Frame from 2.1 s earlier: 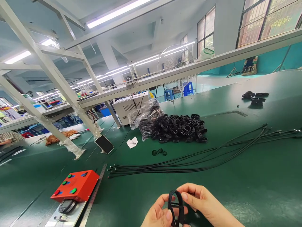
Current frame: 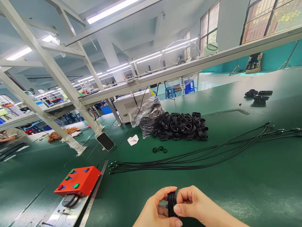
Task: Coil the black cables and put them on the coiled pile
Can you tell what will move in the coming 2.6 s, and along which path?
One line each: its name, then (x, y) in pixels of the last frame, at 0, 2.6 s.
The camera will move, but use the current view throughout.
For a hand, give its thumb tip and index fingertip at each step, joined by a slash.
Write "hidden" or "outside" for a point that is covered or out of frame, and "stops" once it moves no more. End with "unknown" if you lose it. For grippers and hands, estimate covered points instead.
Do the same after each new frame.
coiled black cable: (172, 206) (207, 134)
left hand: (183, 222)/(175, 187) (142, 177)/(143, 173)
right hand: (172, 204)/(184, 209) (206, 133)/(209, 128)

